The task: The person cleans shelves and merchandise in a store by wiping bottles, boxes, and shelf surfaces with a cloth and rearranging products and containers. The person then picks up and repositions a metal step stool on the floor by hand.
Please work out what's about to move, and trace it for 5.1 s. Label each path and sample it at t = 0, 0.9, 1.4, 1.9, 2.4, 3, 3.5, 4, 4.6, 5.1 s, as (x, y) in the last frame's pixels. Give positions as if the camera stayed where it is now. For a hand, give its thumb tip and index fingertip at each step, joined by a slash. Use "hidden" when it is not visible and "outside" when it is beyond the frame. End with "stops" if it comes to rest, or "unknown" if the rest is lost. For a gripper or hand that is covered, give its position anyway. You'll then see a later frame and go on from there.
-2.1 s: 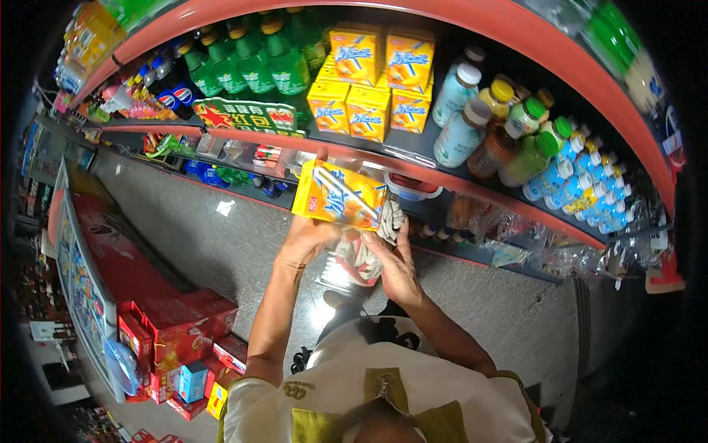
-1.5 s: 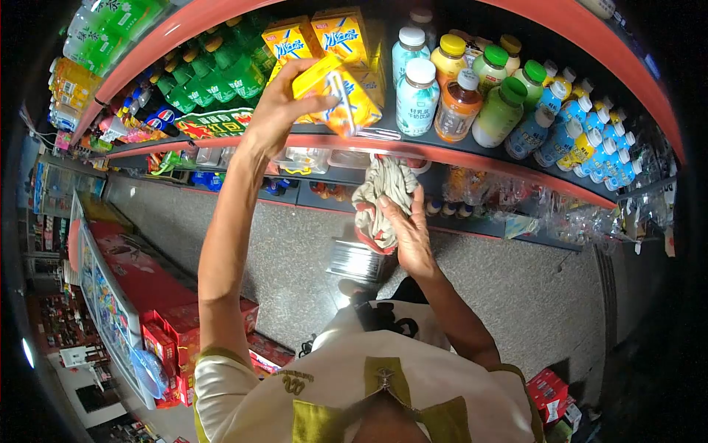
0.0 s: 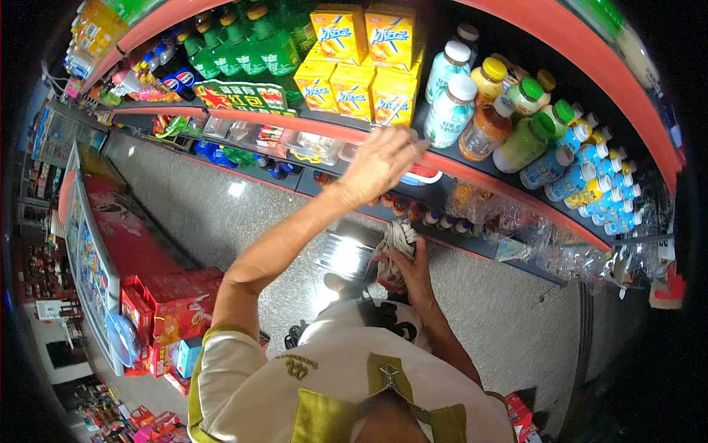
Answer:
yellow drink carton: (394, 100) (394, 100) (394, 100) (394, 100) (394, 100) (394, 100) (394, 100) (394, 99) (371, 151) (382, 195)
off-white cleaning cloth: (395, 250) (408, 224) (420, 162) (462, 176) (513, 202) (336, 203) (345, 225) (348, 227) (351, 228) (351, 238)
left hand: (410, 161)/(424, 143) (405, 160)/(415, 136) (401, 160)/(410, 139) (381, 147)/(390, 129) (332, 191)/(339, 180) (330, 197)/(349, 189) (310, 205)/(357, 202) (321, 197)/(361, 196) (340, 169)/(383, 179) (349, 186)/(393, 207)
right hand: (393, 249)/(401, 237) (405, 231)/(417, 210) (422, 193)/(422, 162) (462, 203)/(464, 179) (503, 212)/(520, 196) (341, 229)/(341, 198) (395, 110)/(395, 77) (390, 106)/(395, 79) (351, 160)/(357, 87) (390, 201)/(370, 172)

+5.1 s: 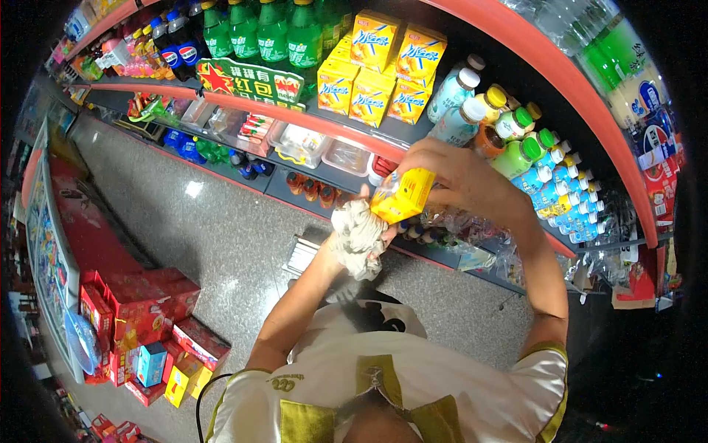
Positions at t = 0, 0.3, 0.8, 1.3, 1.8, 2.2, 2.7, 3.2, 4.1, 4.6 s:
yellow drink carton: (403, 194) (422, 114) (405, 110) stops
off-white cleaning cloth: (358, 236) (349, 240) (339, 248) (347, 245) (336, 197) (302, 177) (367, 147) (501, 217) (540, 236) (452, 188)
left hand: (361, 185)/(401, 208) (341, 191)/(386, 202) (335, 203)/(373, 212) (339, 200)/(380, 211) (330, 182)/(353, 163) (284, 193)/(304, 178) (285, 209)/(302, 195) (344, 201)/(358, 195) (350, 221)/(363, 218) (274, 242)/(283, 238)
right hand: (425, 198)/(410, 169) (425, 119)/(438, 94) (408, 107)/(422, 90) (415, 110)/(418, 89) (338, 234)/(336, 191) (320, 193)/(304, 173) (374, 171)/(361, 160) (497, 231)/(498, 220) (528, 241)/(544, 235) (439, 200)/(458, 184)

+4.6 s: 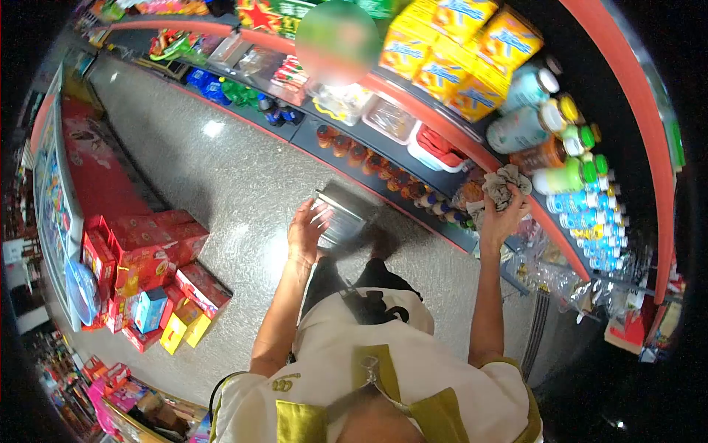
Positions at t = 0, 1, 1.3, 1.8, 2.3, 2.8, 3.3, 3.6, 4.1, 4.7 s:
off-white cleaning cloth: (504, 186) (473, 157) (362, 219) (353, 286) (386, 281) (379, 274) (363, 291) (358, 283) hidden hidden
left hand: (303, 204)/(312, 199) (224, 220)/(232, 215) (245, 257)/(249, 249) (306, 309)/(310, 305) (329, 310)/(329, 308) (315, 320)/(323, 316) (306, 297)/(309, 300) (324, 273)/(326, 270) (373, 246)/(379, 238) (378, 281)/(383, 281)
right hand: (488, 195)/(511, 183) (463, 168)/(483, 150) (366, 229)/(366, 207) (360, 295)/(354, 279) (390, 290)/(392, 277) (380, 279)/(389, 275) (363, 290)/(374, 301) (360, 290)/(371, 279) (426, 295)/(440, 282) (394, 293)/(398, 279)

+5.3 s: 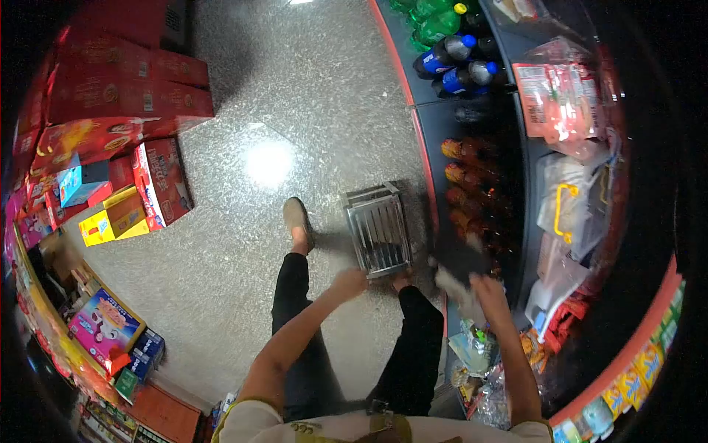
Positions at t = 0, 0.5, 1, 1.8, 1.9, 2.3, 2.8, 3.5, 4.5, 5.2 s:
off-white cleaning cloth: (456, 288) (419, 119) (424, 128) (441, 220) (454, 244) (468, 300) (477, 327) (520, 340) (520, 344) (513, 341)
metal step stool: (378, 230) (377, 230) (357, 255) (341, 248) (341, 239) (356, 260) (355, 257) hidden hidden hidden
black smartphone: (462, 259) (424, 100) stops
left hand: (369, 282)/(365, 276) (401, 224)/(406, 215) (381, 261)/(377, 247) (362, 269)/(358, 265) (358, 269)/(355, 263) (358, 268)/(360, 260) (369, 266)/(370, 253) (563, 312)/(556, 303) (540, 363)/(555, 354) (535, 349)/(556, 335)
right hand: (473, 279)/(474, 290) (433, 108)/(424, 112) (440, 129)/(432, 127) (442, 232)/(438, 216) (453, 245)/(450, 228) (472, 310)/(479, 295) (479, 346)/(492, 331) (515, 331)/(521, 332) (514, 339)/(521, 339) (520, 345)/(525, 344)

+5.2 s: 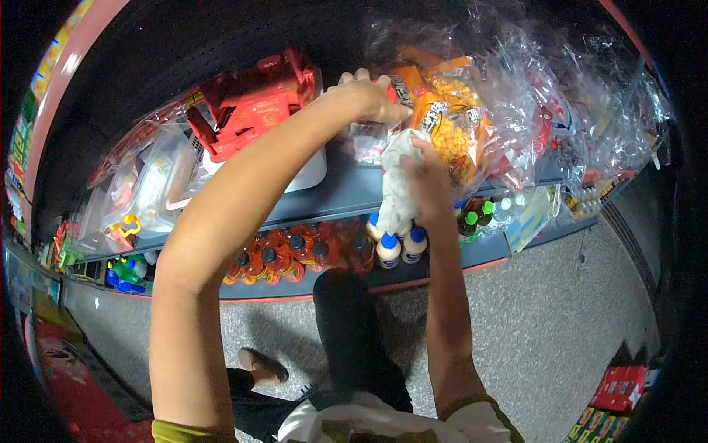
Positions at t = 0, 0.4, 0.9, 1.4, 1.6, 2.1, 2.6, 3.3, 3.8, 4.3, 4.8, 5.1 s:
off-white cleaning cloth: (402, 177) (419, 173) (368, 124) (371, 145) (372, 156) (375, 187) (377, 185) (376, 186) (362, 175) (347, 168) (221, 235) (204, 237)
clear candy jar with red lid: (371, 131) (387, 98) (340, 46) (371, 63) (392, 81) (387, 112) (368, 114) stops
white bin of red envelopes: (263, 120) (263, 120) (263, 120) (263, 120) (263, 120) (263, 120) (263, 120) (269, 134) (264, 133) (276, 123) (287, 128) (288, 128)
left hand: (408, 114)/(377, 79) (413, 79)/(382, 43) outside (396, 15)/(346, 7) (419, 57)/(364, 18) (410, 98)/(376, 65) (319, 185)/(332, 177) (240, 154)/(248, 149) (219, 152)/(230, 147) (218, 132)/(238, 124) (255, 167)/(263, 160) (225, 218)/(242, 203)
right hand: (404, 159)/(411, 141) (433, 146)/(422, 139) (358, 142)/(358, 135) (335, 100)/(329, 81) (345, 124)/(337, 107) (367, 220)/(353, 201) (365, 214)/(358, 199) (368, 217)/(358, 197) (360, 201)/(347, 181) (335, 191)/(328, 179) (228, 268)/(218, 250) (215, 260)/(200, 244)

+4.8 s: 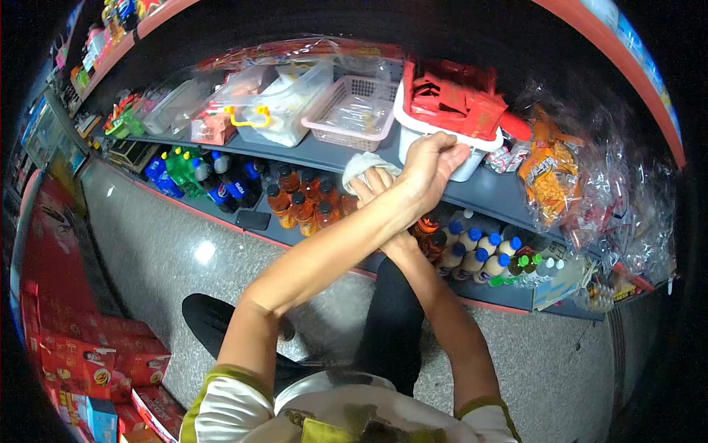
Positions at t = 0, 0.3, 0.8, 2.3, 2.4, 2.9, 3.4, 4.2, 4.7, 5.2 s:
off-white cleaning cloth: (366, 169) (341, 164) (384, 167) hidden hidden (381, 166) (385, 180) (275, 156) (233, 152) (225, 153)
pink plastic basket: (352, 112) (352, 112) (349, 111) (349, 88) (352, 90) (354, 105) (349, 115) (339, 120) stops
left hand: (452, 134)/(457, 133) (423, 154)/(433, 152) (322, 120)/(327, 123) (327, 86)/(337, 94) (329, 84)/(338, 92) (325, 109)/(337, 113) (318, 127)/(326, 130) (257, 219)/(260, 222) (247, 206)/(254, 211) (247, 202)/(253, 205)
right hand: (356, 200)/(356, 181) (337, 189)/(332, 168) (384, 191)/(379, 171) (331, 108)/(336, 92) (330, 109)/(335, 94) (329, 178)/(328, 163) (386, 208)/(380, 185) (273, 176)/(267, 159) (229, 166)/(221, 150) (232, 168)/(222, 158)

